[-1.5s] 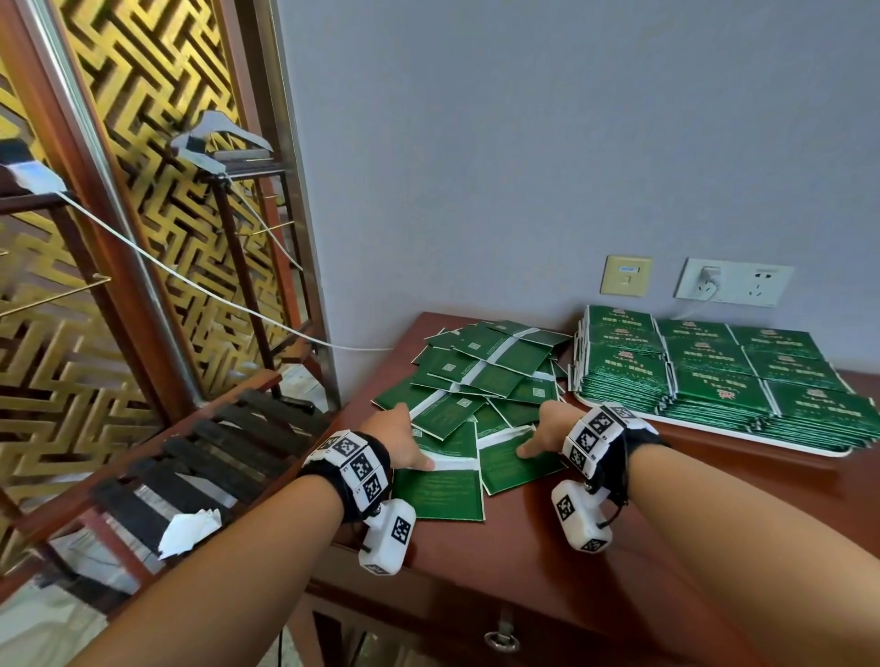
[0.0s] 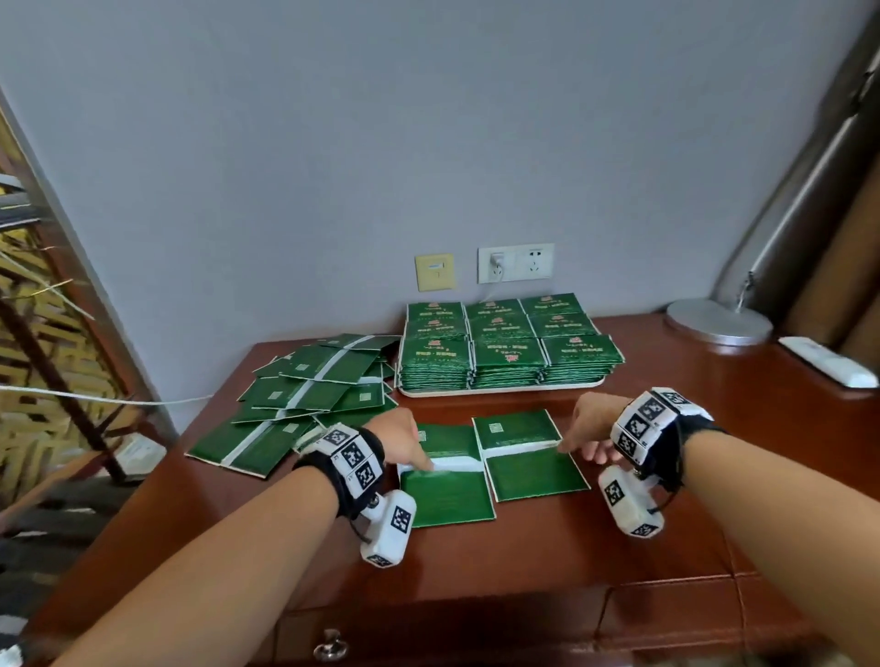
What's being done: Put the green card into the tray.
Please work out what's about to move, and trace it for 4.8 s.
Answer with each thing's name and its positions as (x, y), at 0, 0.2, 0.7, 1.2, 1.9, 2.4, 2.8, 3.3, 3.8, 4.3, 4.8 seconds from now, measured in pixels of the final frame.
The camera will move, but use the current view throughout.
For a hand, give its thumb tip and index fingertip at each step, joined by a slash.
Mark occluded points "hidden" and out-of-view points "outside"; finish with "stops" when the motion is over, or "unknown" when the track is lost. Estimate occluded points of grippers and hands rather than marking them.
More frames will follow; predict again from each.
green card with white stripe: (447, 473) (445, 471) (448, 473) (447, 448) (449, 458) (449, 457) (448, 446) (445, 354) (430, 303) (436, 306) (439, 310)
green card with white stripe: (528, 452) (536, 453) (533, 456) (539, 445) (545, 458) (544, 457) (536, 440) (522, 332) (508, 294) (496, 304) (493, 307)
left hand: (431, 465)/(413, 440) (454, 444)/(421, 433) (445, 454)/(446, 418) (437, 425)/(440, 410) (465, 452)/(452, 446) (444, 459)/(429, 427) (439, 446)/(439, 421) (431, 350)/(439, 333) (410, 304)/(416, 288) (423, 310)/(429, 295) (426, 312)/(435, 304)
right hand: (561, 453)/(581, 451) (563, 433)/(573, 433) (526, 431)/(518, 398) (537, 415)/(530, 396) (543, 455)/(543, 438) (560, 462)/(556, 428) (562, 435)/(548, 415) (549, 330)/(531, 313) (526, 289)/(517, 275) (508, 300)/(504, 290) (510, 306)/(500, 292)

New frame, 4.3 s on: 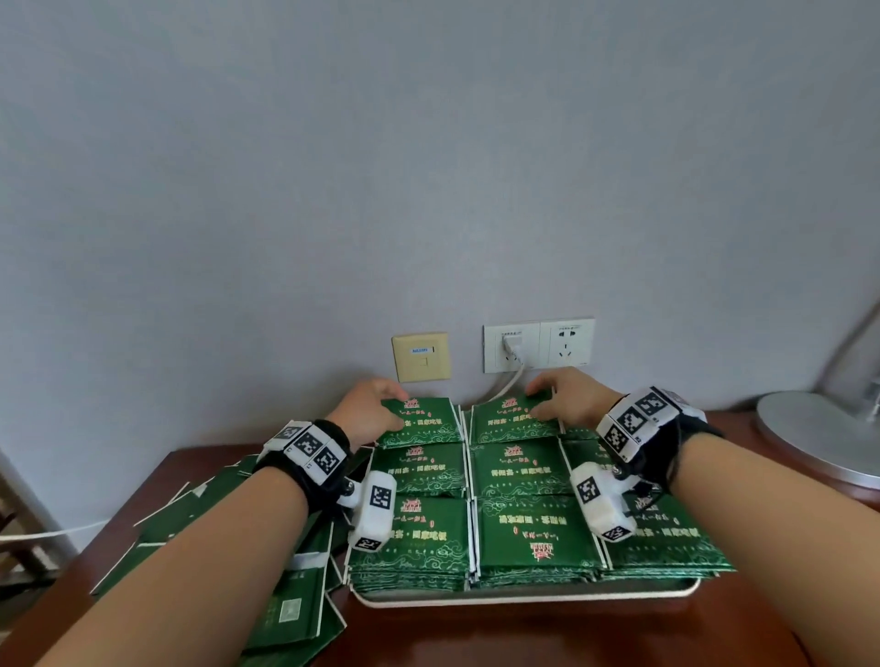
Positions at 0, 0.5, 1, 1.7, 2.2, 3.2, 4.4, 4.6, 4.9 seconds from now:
green card with white stripe: hidden hidden hidden hidden hidden (165, 588) outside outside outside
green card with white stripe: (223, 564) (223, 564) (223, 564) (223, 564) (223, 564) (222, 568) outside outside outside
left hand: (400, 428)/(410, 403) (406, 426)/(420, 413) (393, 411)/(410, 403) (186, 589)/(211, 553) (167, 632)/(188, 587) (171, 623)/(195, 590) outside outside outside
right hand: (532, 415)/(524, 394) (534, 423)/(517, 395) (536, 412)/(518, 382) (337, 560)/(333, 500) (253, 588)/(251, 527) (252, 564)/(248, 559) outside outside outside/(532, 643)

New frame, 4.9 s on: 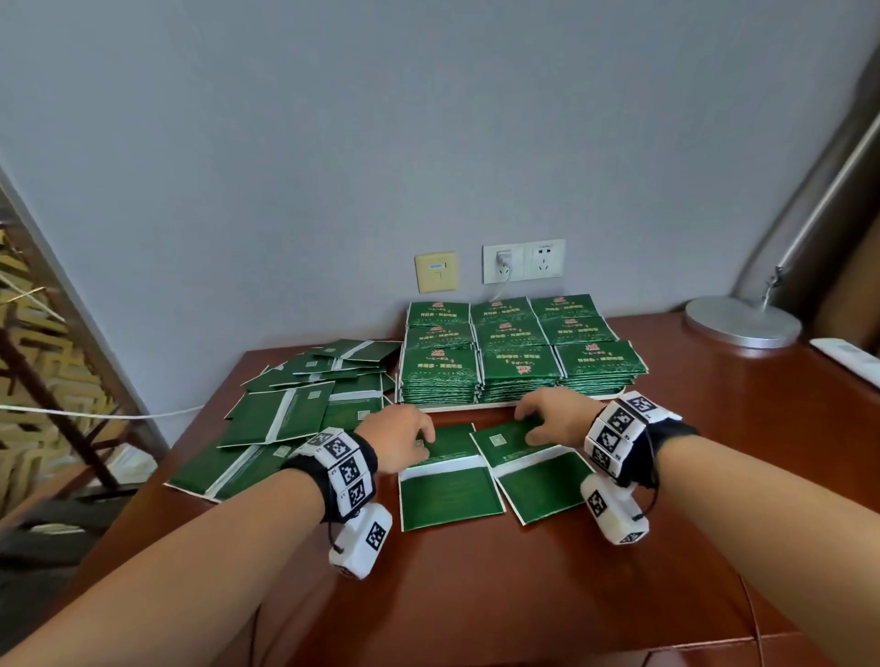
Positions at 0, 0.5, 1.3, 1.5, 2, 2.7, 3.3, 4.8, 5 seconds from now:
green card with white stripe: (447, 476) (445, 475) (452, 470) (453, 474) (452, 474) (446, 424) (437, 353) (449, 361) (449, 361)
green card with white stripe: (533, 468) (533, 470) (545, 457) (547, 462) (547, 463) (553, 423) (591, 352) (579, 362) (580, 362)
left hand: (426, 447)/(431, 440) (443, 453)/(444, 415) (454, 454)/(454, 439) (477, 474)/(459, 458) (449, 477)/(429, 442) (428, 415)/(439, 394) (420, 347)/(420, 330) (458, 381)/(456, 356) (456, 384)/(457, 359)
right hand: (527, 438)/(517, 414) (539, 445)/(520, 407) (560, 451)/(554, 431) (557, 476)/(555, 454) (562, 469)/(566, 436) (583, 408)/(565, 384) (626, 339)/(611, 321) (578, 375)/(584, 344) (579, 377)/(583, 344)

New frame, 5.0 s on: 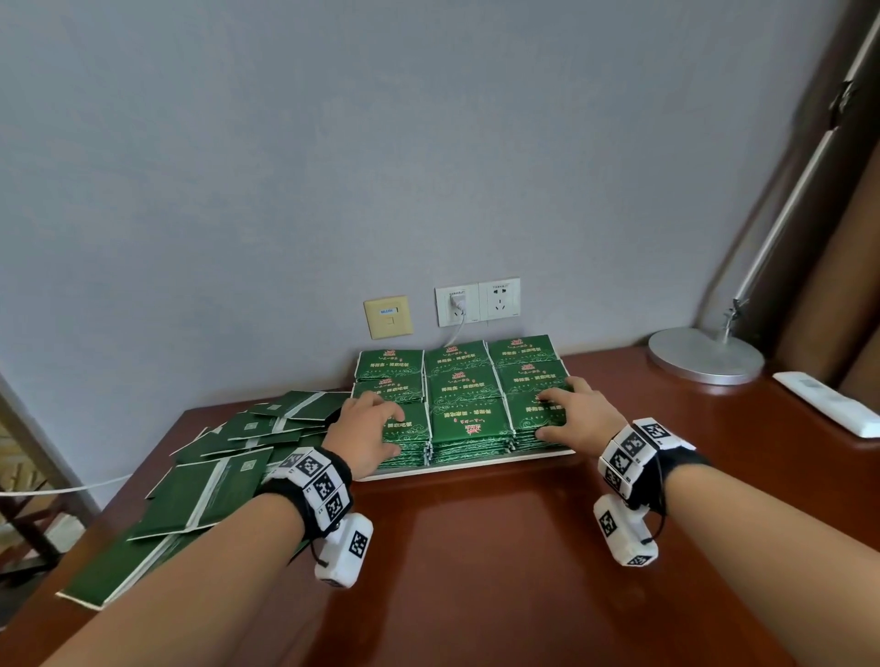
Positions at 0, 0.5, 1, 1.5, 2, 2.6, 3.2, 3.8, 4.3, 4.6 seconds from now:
green card with white stripe: (204, 492) (204, 492) (204, 492) (204, 492) (177, 492) (183, 488) (158, 489) (235, 523) (357, 539) (366, 539)
green card with white stripe: hidden hidden hidden hidden (263, 481) (261, 481) (250, 474) (356, 475) (452, 503) (456, 493)
left hand: (402, 448)/(404, 419) (402, 440)/(400, 410) (293, 457)/(298, 439) (189, 532)/(194, 495) (224, 538)/(229, 489) (224, 513)/(230, 480) (175, 492)/(166, 504) (237, 475)/(242, 428) (345, 470)/(362, 455) (370, 482)/(381, 474)
right hand: (534, 434)/(539, 395) (522, 421)/(533, 376) (410, 436)/(415, 385) (273, 485)/(271, 441) (261, 528)/(257, 483) (271, 501)/(258, 490) (275, 460)/(260, 455) (387, 427)/(349, 434) (463, 432)/(462, 424) (480, 445)/(482, 440)

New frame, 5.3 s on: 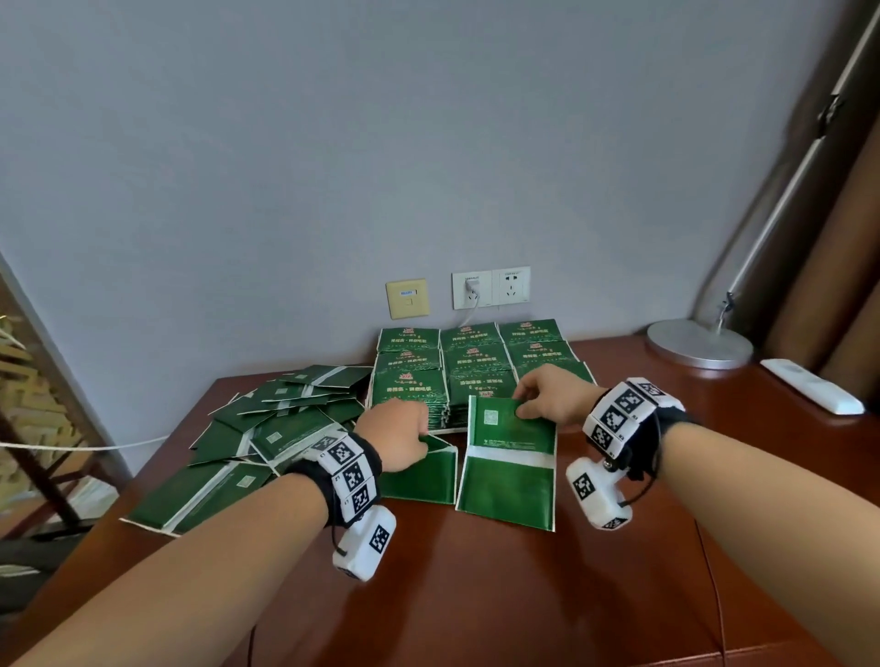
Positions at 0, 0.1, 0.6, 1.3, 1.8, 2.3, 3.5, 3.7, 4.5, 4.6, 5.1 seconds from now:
green card with white stripe: (419, 470) (420, 476) (424, 487) (415, 482) (433, 440) (464, 339) (479, 332) (480, 331) (467, 334) stops
green card with white stripe: (509, 461) (514, 463) (511, 485) (511, 478) (512, 414) (555, 334) (531, 333) stops
left hand: (421, 442)/(420, 436) (420, 450)/(421, 443) (445, 477)/(434, 469) (419, 491)/(409, 452) (407, 432)/(425, 414) (441, 339)/(452, 323) (479, 337)/(486, 330) (479, 335)/(485, 324) (391, 360)/(400, 345) (359, 374)/(367, 360) (218, 452)/(225, 430)
right hand: (516, 411)/(513, 403) (519, 420)/(518, 410) (508, 479)/(516, 465) (515, 485)/(518, 449) (540, 410)/(519, 389) (577, 328)/(570, 312) (548, 322)/(548, 314) (546, 322)/(550, 311) (470, 350)/(466, 323) (440, 363)/(433, 335) (320, 438)/(314, 410)

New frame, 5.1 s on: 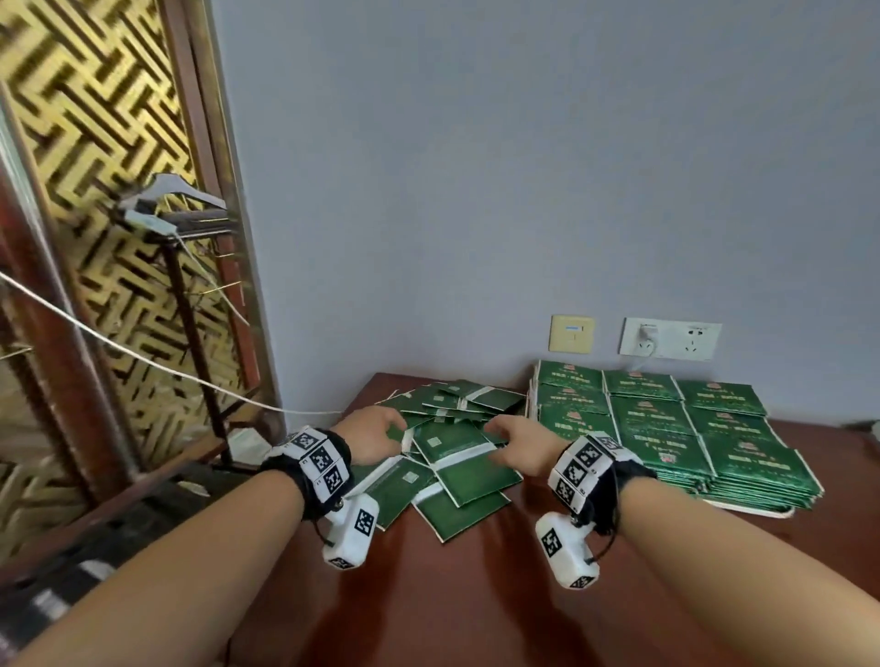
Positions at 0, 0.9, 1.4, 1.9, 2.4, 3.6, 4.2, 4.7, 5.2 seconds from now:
green card with white stripe: (389, 488) (374, 481) (363, 488) (363, 493) (376, 516) (450, 450) (687, 393) (702, 391) (705, 404)
green card with white stripe: (465, 459) (457, 466) (459, 477) (463, 487) (465, 508) (526, 452) (759, 414) (756, 417) (742, 421)
left hand: (404, 444)/(407, 424) (369, 484)/(358, 470) (355, 485)/(349, 458) (343, 467)/(360, 452) (387, 495)/(377, 477) (422, 429)/(430, 410) (619, 383)/(633, 369) (651, 394)/(650, 377) (665, 409)/(678, 405)
right hand: (494, 456)/(486, 426) (461, 453)/(447, 433) (466, 464)/(449, 427) (480, 457)/(468, 450) (468, 497)/(472, 481) (546, 440)/(535, 417) (781, 416)/(769, 390) (788, 421)/(782, 400) (773, 426)/(758, 404)

